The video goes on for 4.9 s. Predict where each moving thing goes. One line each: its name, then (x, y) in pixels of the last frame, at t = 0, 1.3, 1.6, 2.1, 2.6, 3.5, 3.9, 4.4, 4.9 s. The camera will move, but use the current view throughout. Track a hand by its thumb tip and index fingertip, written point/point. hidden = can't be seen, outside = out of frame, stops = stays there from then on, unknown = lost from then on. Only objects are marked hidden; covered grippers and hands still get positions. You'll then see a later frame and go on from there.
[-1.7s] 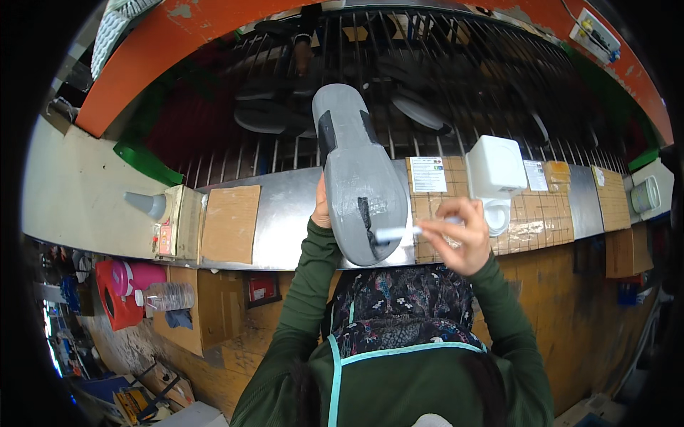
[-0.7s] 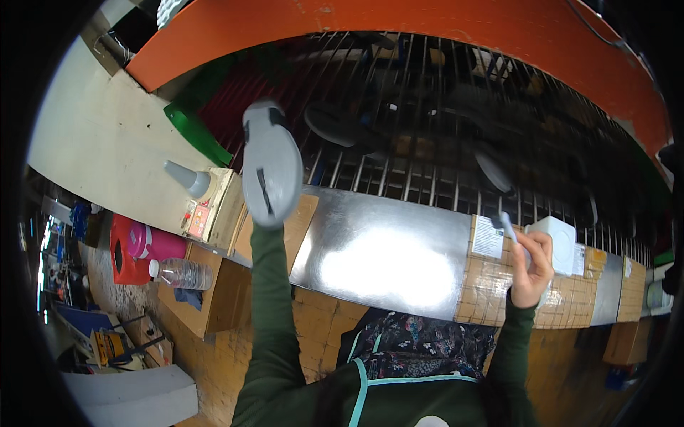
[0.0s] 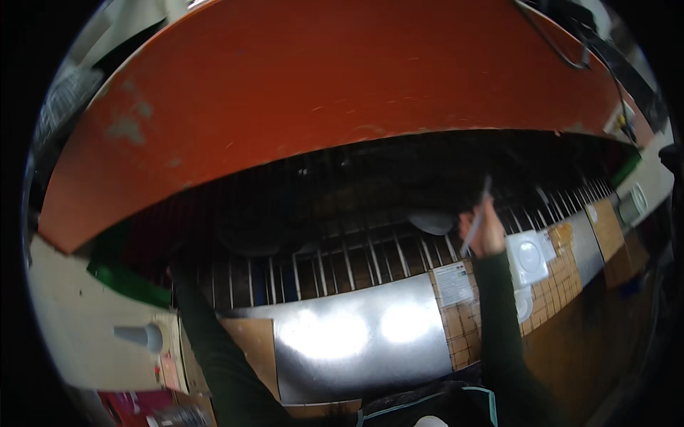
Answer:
grey flip-flop with black strap: (256, 234) (256, 234) (256, 234) (256, 234) (250, 231) (436, 341) (435, 349) (485, 342) (480, 351)
white toothbrush-style glue brush: (477, 217) hidden hidden hidden (580, 222) (528, 299) (522, 306) (515, 318) (498, 307)
left hand: (171, 247)/(168, 249) (183, 268)/(171, 260) (186, 266)/(175, 261) (233, 252)/(240, 266) (249, 223)/(243, 233) (406, 368)/(405, 338) (339, 361)/(359, 318) (423, 350)/(438, 306) (440, 392)/(450, 325)
right hand: (488, 199)/(474, 211) (580, 181)/(588, 181) (564, 160)/(572, 157) (507, 134)/(512, 121) (585, 230)/(582, 226) (531, 301)/(532, 301) (527, 306)/(522, 312) (522, 323)/(529, 314) (502, 316)/(500, 304)

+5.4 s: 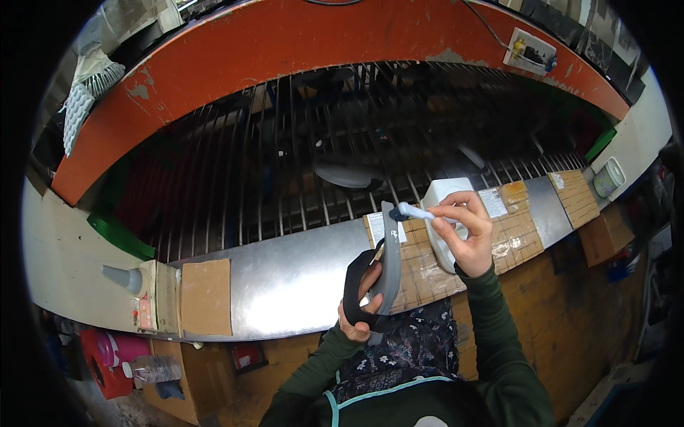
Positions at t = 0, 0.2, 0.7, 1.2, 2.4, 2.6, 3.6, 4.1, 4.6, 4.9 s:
grey flip-flop with black strap: (383, 273) (385, 274) (383, 276) (378, 274) (372, 262) (371, 259) (359, 257) (341, 261) (349, 262) (349, 259)
white toothbrush-style glue brush: (426, 216) (428, 221) (427, 228) (423, 231) (412, 243) (410, 245) (398, 226) (381, 279) (387, 258) (387, 265)
left hand: (360, 332)/(387, 296) (359, 332)/(387, 297) (356, 321)/(384, 276) (351, 305)/(376, 257) (337, 271)/(362, 235) (336, 266)/(362, 229) (304, 259)/(334, 215) (313, 269)/(323, 232) (322, 268)/(333, 230) (322, 266)/(332, 228)
right hand: (432, 220)/(431, 207) (436, 226)/(434, 215) (435, 231)/(433, 219) (430, 234)/(430, 221) (423, 244)/(420, 231) (422, 245)/(419, 233) (405, 239)/(402, 229) (390, 287)/(388, 275) (400, 262)/(396, 250) (402, 268)/(397, 256)

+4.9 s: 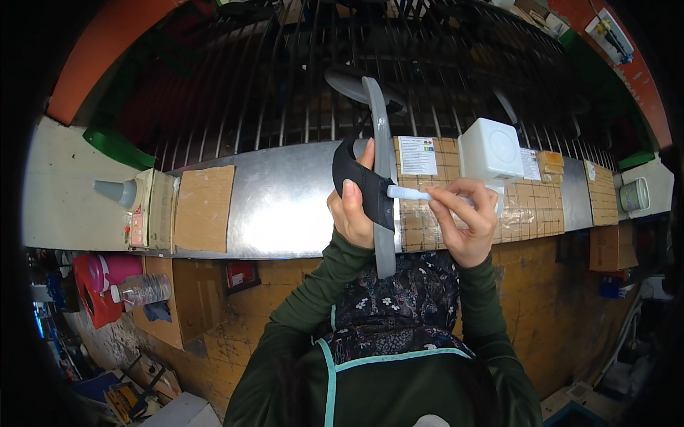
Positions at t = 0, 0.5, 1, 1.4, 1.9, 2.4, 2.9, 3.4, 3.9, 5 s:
white toothbrush-style glue brush: (418, 195) (415, 204) (418, 218) (421, 201) (427, 222) (430, 229) (431, 213) (434, 217) (436, 221) (436, 222)
left hand: (344, 182)/(361, 141) (340, 170)/(355, 132) (332, 161)/(358, 122) (342, 178)/(353, 138) (398, 252)/(345, 139) (394, 248)/(346, 140) (393, 260)/(361, 143) (392, 257)/(367, 135) (389, 254)/(362, 126) (388, 243)/(354, 117)
right hand: (433, 204)/(432, 187) (429, 213)/(427, 196) (429, 214)/(427, 197) (428, 211)/(423, 197) (435, 230)/(430, 218) (446, 239)/(443, 225) (448, 222)/(447, 207) (454, 222)/(449, 210) stops

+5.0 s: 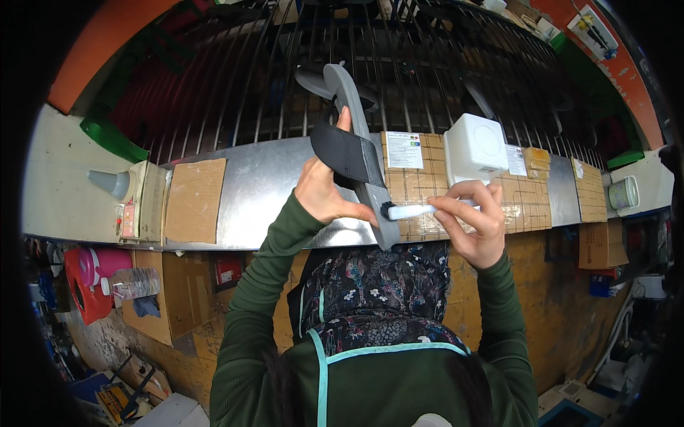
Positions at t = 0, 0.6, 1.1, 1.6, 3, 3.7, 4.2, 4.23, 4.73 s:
grey flip-flop with black strap: (359, 156) (351, 150) (351, 147) (363, 156) (407, 215) (405, 218) (401, 218) stops
white toothbrush-style glue brush: (421, 210) (422, 211) (424, 199) (429, 179) (421, 175) (423, 185) (423, 192) (424, 193) (426, 204)
left hand: (375, 232)/(342, 109) (370, 213)/(328, 103) (367, 183)/(327, 108) (352, 157)/(362, 130) (361, 166)/(420, 194) (359, 165)/(420, 192) (350, 160)/(418, 189) (350, 160)/(418, 189) (355, 170)/(412, 195)
right hand: (438, 213)/(434, 201) (440, 214)/(436, 201) (442, 201)/(438, 189) (444, 182)/(442, 168) (436, 178)/(432, 164) (438, 185)/(435, 172) (439, 191)/(436, 181) (439, 192)/(436, 182) (437, 199)/(434, 189)

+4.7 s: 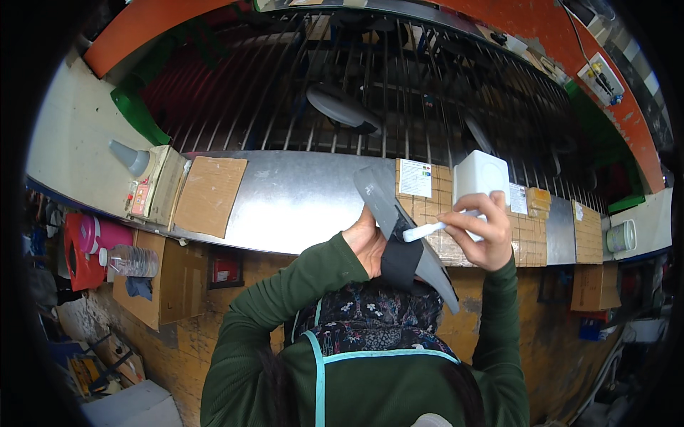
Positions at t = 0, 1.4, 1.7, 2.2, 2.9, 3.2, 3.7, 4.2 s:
grey flip-flop with black strap: (404, 241) (381, 188) (381, 177) (383, 206) (416, 222) (423, 212) (414, 215) (414, 217)
white toothbrush-style glue brush: (434, 227) (475, 255) (463, 251) (487, 241) (482, 245) (461, 236) (462, 205) (461, 206)
left hand: (373, 189)/(421, 220) (314, 167)/(363, 164) (380, 202)/(363, 180) (367, 211)/(364, 190) (405, 227)/(405, 213) (414, 233)/(412, 213) (402, 244)/(398, 222) (400, 245)/(398, 222)
right hand: (444, 224)/(443, 214) (447, 253)/(448, 221) (447, 260)/(456, 237) (493, 248)/(494, 247) (484, 250)/(483, 249) (466, 247)/(469, 237) (466, 219)/(471, 208) (473, 215)/(479, 201)

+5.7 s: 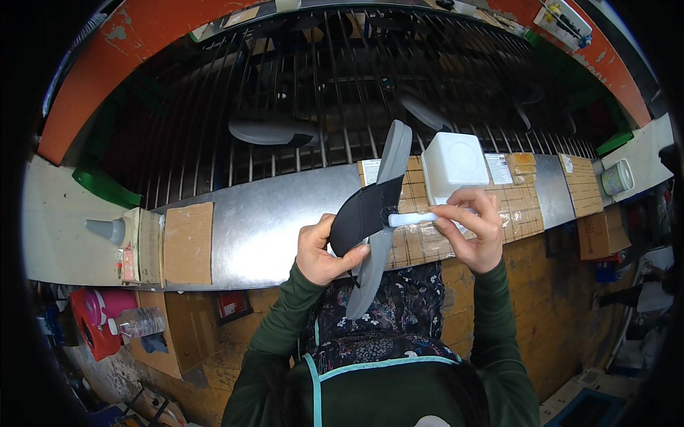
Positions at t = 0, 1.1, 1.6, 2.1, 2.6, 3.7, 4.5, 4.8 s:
grey flip-flop with black strap: (375, 219) (374, 214) (373, 211) (371, 204) (375, 204) (364, 196) (352, 191) (342, 186)
white toothbrush-style glue brush: (421, 218) (419, 218) (418, 220) (416, 227) (424, 212) (407, 230) (409, 202) (395, 251)
left hand: (366, 248)/(358, 228) (361, 241)/(357, 212) (361, 236)/(356, 205) (360, 231)/(355, 200) (364, 232)/(358, 204) (351, 225)/(345, 189) (320, 205)/(326, 173) (319, 193)/(315, 171)
right hand: (436, 222)/(436, 209) (434, 220)/(433, 206) (433, 222)/(431, 210) (431, 229)/(431, 216) (443, 214)/(444, 203) (422, 232)/(422, 221) (416, 214)/(415, 203) (403, 254)/(398, 243)

